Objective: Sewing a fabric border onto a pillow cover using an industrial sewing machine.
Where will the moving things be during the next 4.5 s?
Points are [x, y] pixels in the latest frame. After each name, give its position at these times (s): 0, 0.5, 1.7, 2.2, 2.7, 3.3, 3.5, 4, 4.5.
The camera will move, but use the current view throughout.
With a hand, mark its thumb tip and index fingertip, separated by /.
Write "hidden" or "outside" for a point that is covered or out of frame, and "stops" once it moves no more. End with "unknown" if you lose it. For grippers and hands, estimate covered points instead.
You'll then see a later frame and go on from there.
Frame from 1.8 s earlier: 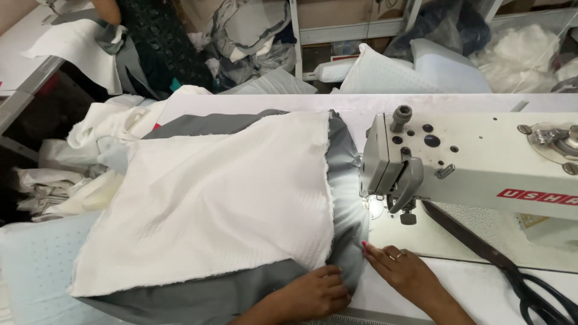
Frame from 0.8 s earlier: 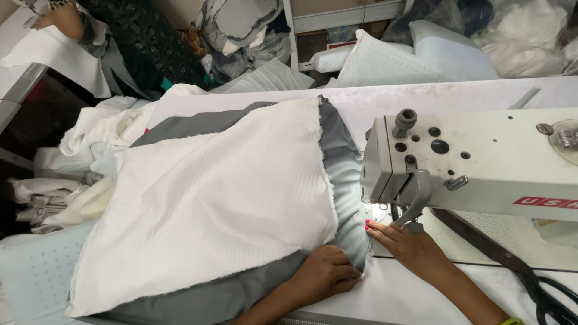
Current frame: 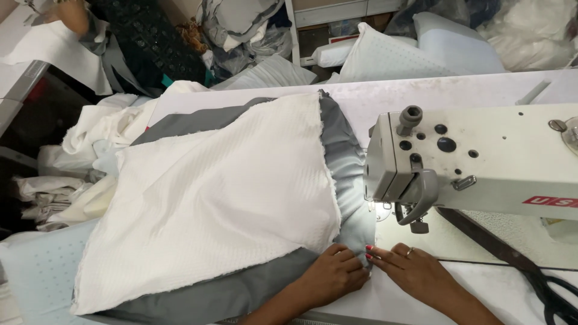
white pillow cover with grey border: [226, 202] [221, 193] [228, 186] [229, 184] [229, 183] [231, 176] [230, 177] stops
left hand: [364, 280]/[364, 272] [365, 240]/[360, 237] [351, 245]/[360, 234] [357, 255]/[361, 239] [361, 248]/[366, 231] [359, 224]/[361, 212] [358, 221]/[356, 213] [360, 221]/[360, 211] [236, 181]/[229, 169]
right hand: [396, 270]/[372, 254] [377, 244]/[370, 228] [396, 238]/[373, 232] [390, 255]/[374, 239] [392, 244]/[374, 227] [386, 231]/[380, 219] [389, 237]/[380, 217] [389, 227]/[382, 211] [371, 245]/[372, 221]

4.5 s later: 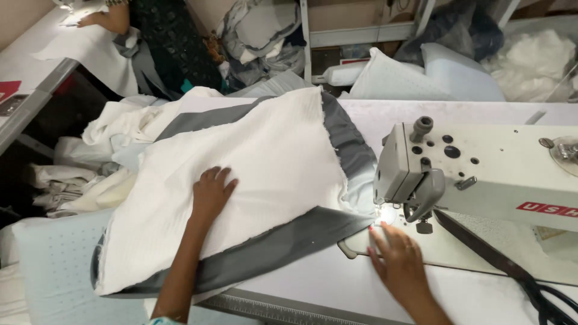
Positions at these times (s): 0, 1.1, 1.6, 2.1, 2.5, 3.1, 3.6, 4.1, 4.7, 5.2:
white pillow cover with grey border: [237, 185] [203, 221] [211, 215] [209, 222] [207, 221] [210, 225] [208, 225] [206, 228] [200, 232] [208, 247]
left hand: [243, 186]/[236, 175] [290, 163]/[289, 160] [359, 209]/[354, 206] [372, 219]/[367, 218] [359, 226]/[363, 220] [363, 213]/[358, 208] [350, 205]/[355, 195] [358, 211]/[359, 207] [357, 212]/[363, 209] [361, 210]/[366, 205]
right hand: [369, 251]/[371, 229] [282, 306]/[301, 267] unknown

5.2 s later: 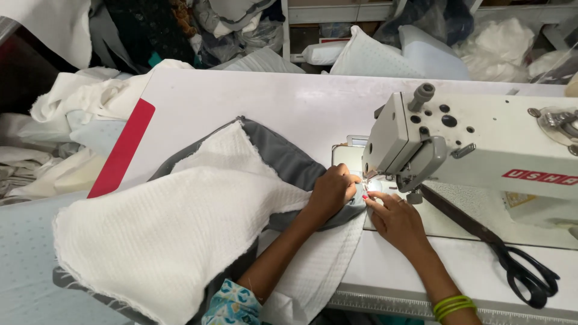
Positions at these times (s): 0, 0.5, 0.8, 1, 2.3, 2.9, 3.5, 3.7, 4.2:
white pillow cover with grey border: [194, 221] [195, 234] [198, 233] [197, 232] [220, 230] [221, 227] [232, 229] stops
left hand: [353, 187]/[359, 183] [353, 188]/[357, 182] [355, 185]/[358, 179] [354, 186]/[356, 177] [362, 238]/[363, 225] [358, 236]/[362, 215] [351, 226]/[351, 211] [358, 245]/[359, 232] [357, 250]/[358, 240]
right hand: [375, 214]/[368, 200] [374, 215]/[368, 202] [375, 213]/[369, 199] [375, 217]/[372, 200] [342, 291]/[351, 261] [358, 271]/[357, 252] [339, 284]/[349, 260] [341, 291]/[352, 267] [343, 293]/[354, 265]

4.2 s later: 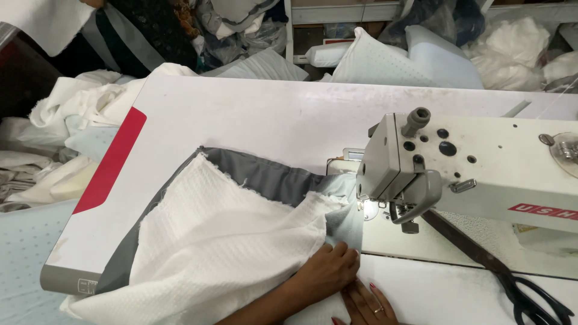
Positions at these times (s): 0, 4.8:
white pillow cover with grey border: [221, 248] [252, 214]
left hand: [349, 271]/[349, 260] outside/[215, 324]

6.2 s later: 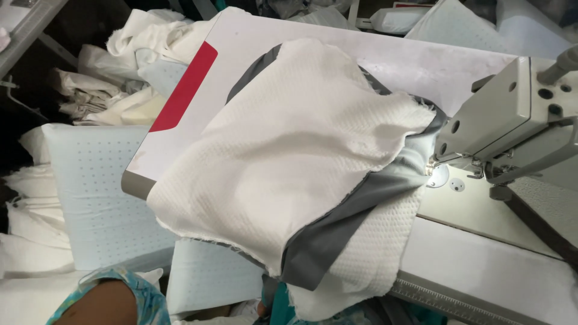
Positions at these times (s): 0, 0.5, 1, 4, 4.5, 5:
white pillow cover with grey border: [303, 167] [303, 167] [309, 158] [303, 199] [307, 185] [309, 177]

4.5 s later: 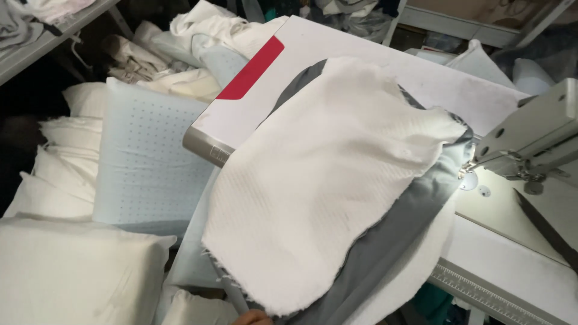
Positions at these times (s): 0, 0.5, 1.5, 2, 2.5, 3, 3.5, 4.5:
white pillow cover with grey border: [343, 185] [338, 186] [339, 178] [340, 173] [340, 163] [345, 158] [352, 151] [351, 149]

